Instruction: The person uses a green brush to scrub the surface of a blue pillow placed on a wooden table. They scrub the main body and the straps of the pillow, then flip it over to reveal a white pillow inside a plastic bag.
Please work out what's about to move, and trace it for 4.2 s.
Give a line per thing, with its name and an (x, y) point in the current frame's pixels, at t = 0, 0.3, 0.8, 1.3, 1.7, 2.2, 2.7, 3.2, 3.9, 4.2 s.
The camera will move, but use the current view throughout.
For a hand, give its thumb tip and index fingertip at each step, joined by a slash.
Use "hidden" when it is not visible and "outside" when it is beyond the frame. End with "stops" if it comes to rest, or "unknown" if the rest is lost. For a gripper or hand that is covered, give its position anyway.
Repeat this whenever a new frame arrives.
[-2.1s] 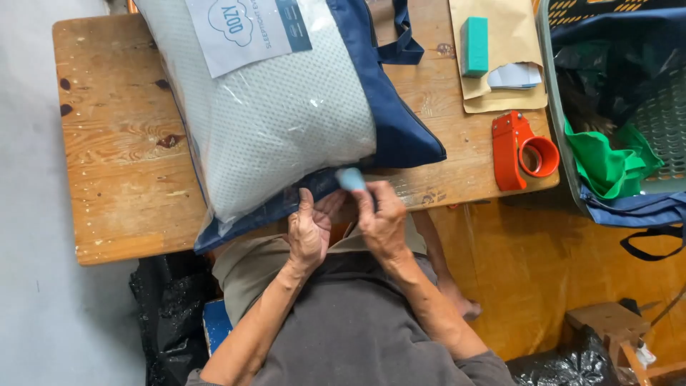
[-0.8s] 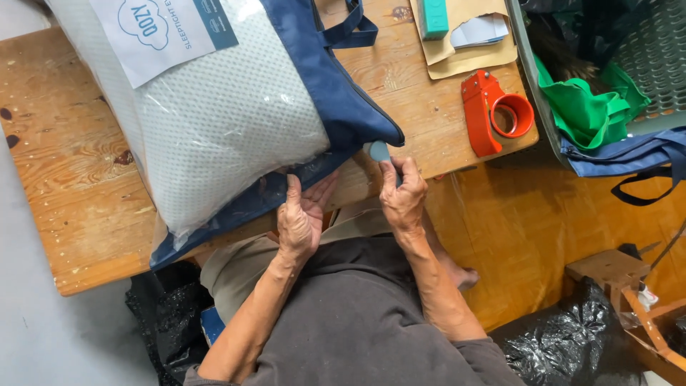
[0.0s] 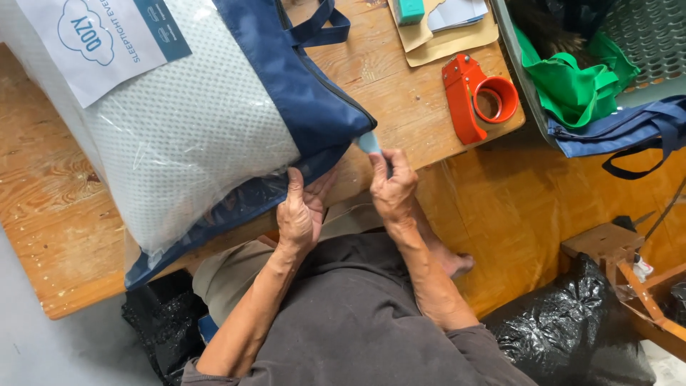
pillow in blue carry bag: (177, 96) (182, 88) (182, 87) (175, 80) (171, 75) (167, 70) (187, 93) (172, 107) (84, 81) (117, 66)
small light blue brush: (375, 152) (363, 161) (370, 162) (403, 152) (398, 157) (383, 133) (374, 22) (339, 74) outside outside
left hand: (292, 169)/(322, 159) (331, 151)/(351, 144) (344, 154)/(367, 146) (339, 153)/(368, 147) (337, 165)/(356, 155) (308, 210)/(315, 197) (195, 267)/(185, 263) (158, 277)/(125, 257) (118, 227)/(24, 209) (120, 207)/(61, 187)
right hand: (375, 154)/(377, 156) (364, 166)/(368, 163) (370, 164)/(374, 164) (406, 154)/(407, 155) (403, 160)/(402, 159) (372, 140)/(384, 129) (349, 17)/(347, 25) (299, 84)/(319, 99) outside outside

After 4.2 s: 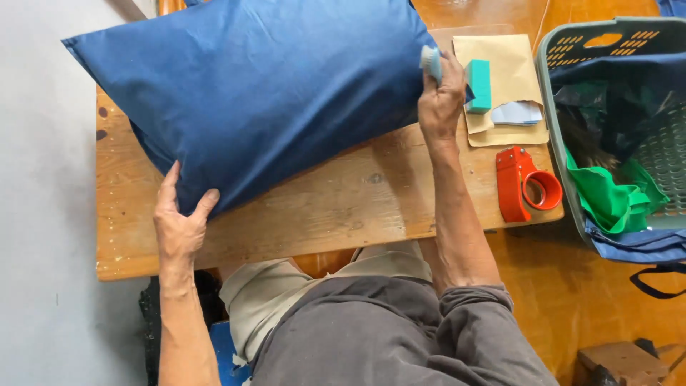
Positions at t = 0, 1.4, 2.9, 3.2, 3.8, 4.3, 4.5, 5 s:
pillow in blue carry bag: (263, 86) (280, 132) (283, 141) (282, 134) (272, 125) (264, 122) (259, 127) (260, 127)
small light blue brush: (433, 66) (460, 124) (463, 132) stops
green rectangular scrub brush: (479, 86) (479, 86) (479, 86) (479, 86) (479, 86) (481, 59) outside (330, 34)
left hand: (215, 191)/(176, 163) (354, 169)/(337, 112) (355, 188)/(334, 133) (352, 178)/(331, 117) (254, 92)/(224, 53) (307, 134)/(269, 68) (319, 156)/(270, 89) (318, 163)/(268, 100)
right hand: (428, 66)/(430, 57) (472, 104)/(483, 96) (490, 285)/(527, 266) (462, 201)/(481, 172) (433, 122)/(430, 108) (478, 72)/(490, 66) outside (346, 42)/(341, 38)

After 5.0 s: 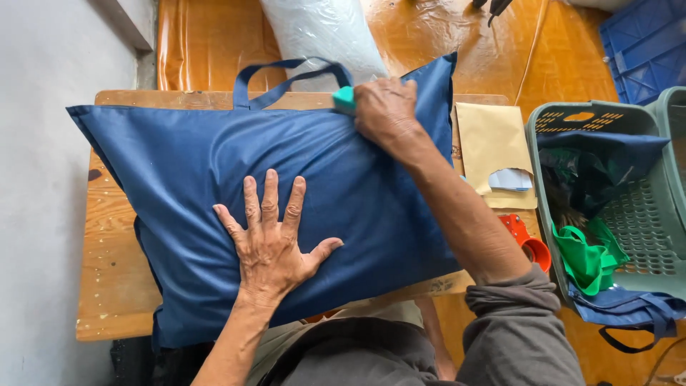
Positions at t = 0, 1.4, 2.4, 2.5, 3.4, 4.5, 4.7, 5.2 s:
pillow in blue carry bag: (289, 204) (304, 207) (295, 193) (298, 192) (312, 189) (305, 188) (306, 183) (315, 189)
green rectangular scrub brush: (347, 100) (441, 73) (376, 69) (301, 135) (334, 169) (385, 138) (438, 133) (459, 131)
left hand: (343, 240)/(300, 180) (337, 229)/(296, 163) (320, 201)/(265, 136) (320, 203)/(267, 138) (307, 190)/(255, 137) (310, 198)/(256, 138) (312, 192)/(259, 136) (316, 191)/(259, 130)
right hand: (366, 113)/(360, 107) (438, 100)/(454, 69) (379, 99)/(383, 65) (311, 165)/(307, 137) (351, 192)/(334, 166) (380, 162)/(386, 135) (435, 148)/(443, 131) (453, 144)/(476, 126)

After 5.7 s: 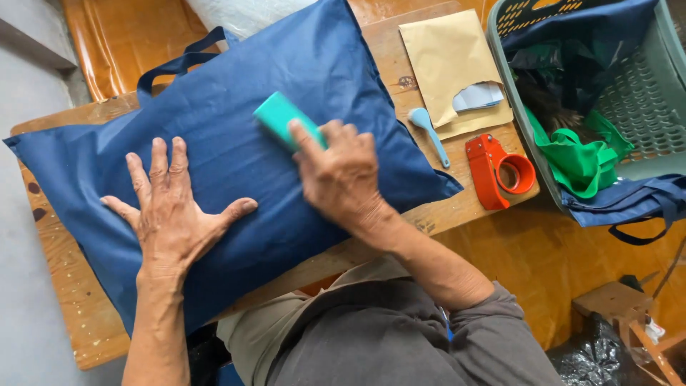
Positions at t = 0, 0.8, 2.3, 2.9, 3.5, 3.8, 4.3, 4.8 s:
pillow in blue carry bag: (236, 166) (240, 168) (246, 172) (241, 180) (244, 174) (242, 178) (246, 172) (251, 166)
green rectangular scrub brush: (289, 122) (335, 81) (262, 171) (381, 107) (243, 196) (340, 129) (397, 120) (249, 213)
left hand: (254, 201)/(176, 138) (251, 192)/(175, 132) (247, 206)/(201, 149) (250, 204)/(205, 151) (225, 210)/(199, 151) (249, 211)/(200, 150) unknown
right hand: (297, 154)/(294, 121) (334, 107)/(346, 69) (276, 192)/(265, 167) (384, 120)/(390, 106) (259, 227)/(245, 196) (342, 157)/(349, 121) (397, 130)/(404, 116) (257, 238)/(250, 213)

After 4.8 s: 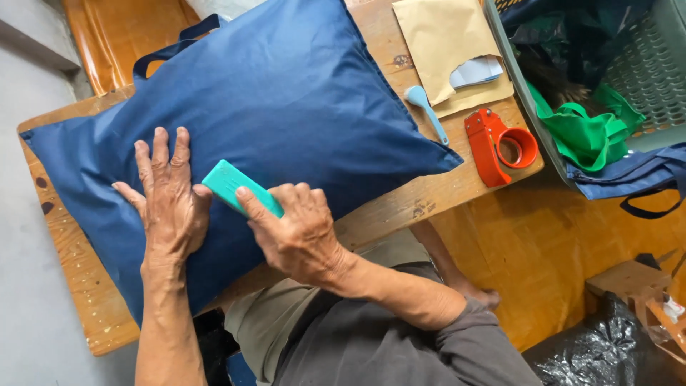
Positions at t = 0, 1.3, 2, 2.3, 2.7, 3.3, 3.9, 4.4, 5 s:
pillow in blue carry bag: (241, 145) (232, 148) (235, 152) (234, 144) (231, 142) (232, 145) (242, 145) (223, 150) (223, 154)
green rectangular scrub brush: (240, 191) (254, 202) (373, 120) (419, 100) (405, 118) (262, 208) (398, 121) (385, 144) (426, 143)
left hand: (207, 188)/(182, 130) (218, 188)/(203, 148) (230, 187)/(206, 150) (231, 194)/(208, 156) (232, 194)/(210, 155) (265, 239)/(198, 147) (268, 245)/(201, 147) (266, 253)/(198, 148) (263, 254)/(199, 152)
right hand: (250, 217)/(240, 189) (268, 221)/(251, 200) (373, 142)/(383, 107) (418, 116)/(431, 88) (406, 132)/(406, 111) (280, 223)/(277, 193) (397, 136)/(402, 106) (371, 171)/(402, 143) (416, 160)/(438, 145)

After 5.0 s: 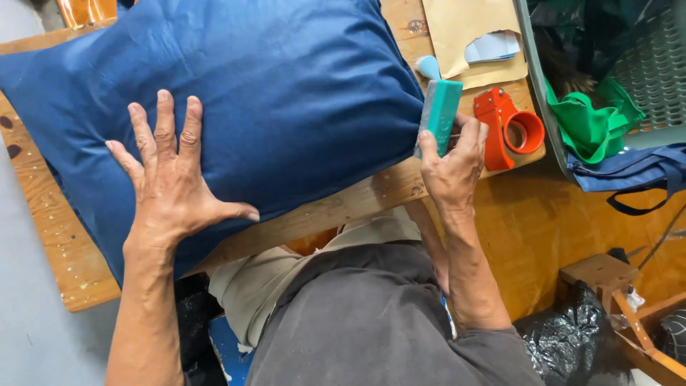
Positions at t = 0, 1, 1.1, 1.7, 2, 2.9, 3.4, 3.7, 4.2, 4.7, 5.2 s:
pillow in blue carry bag: (220, 107) (222, 118) (222, 118) (227, 126) (226, 131) (221, 120) (227, 113) (217, 110) (210, 105) (218, 117) (224, 118)
green rectangular scrub brush: (438, 117) (319, 193) (288, 212) (376, 151) (420, 145) (446, 131) (353, 87) (330, 37) (120, 10) outside (388, 11)
left hand: (257, 220)/(194, 101) (271, 235)/(227, 224) (273, 236)/(279, 240) (262, 223)/(268, 228) (268, 221)/(273, 229) (278, 226)/(278, 228) (243, 161)/(193, 102) (241, 112)/(177, 41) (265, 145)/(186, 86) (262, 145)/(188, 85) (250, 123)/(184, 63)
right hand: (425, 134)/(451, 120) (312, 218)/(338, 174) (286, 236)/(303, 195) (369, 167)/(389, 147) (396, 164)/(433, 146) (429, 144)/(458, 129) (353, 118)/(371, 70) (336, 74)/(329, 20) (148, 18)/(139, 17) outside (396, 32)/(391, 0)

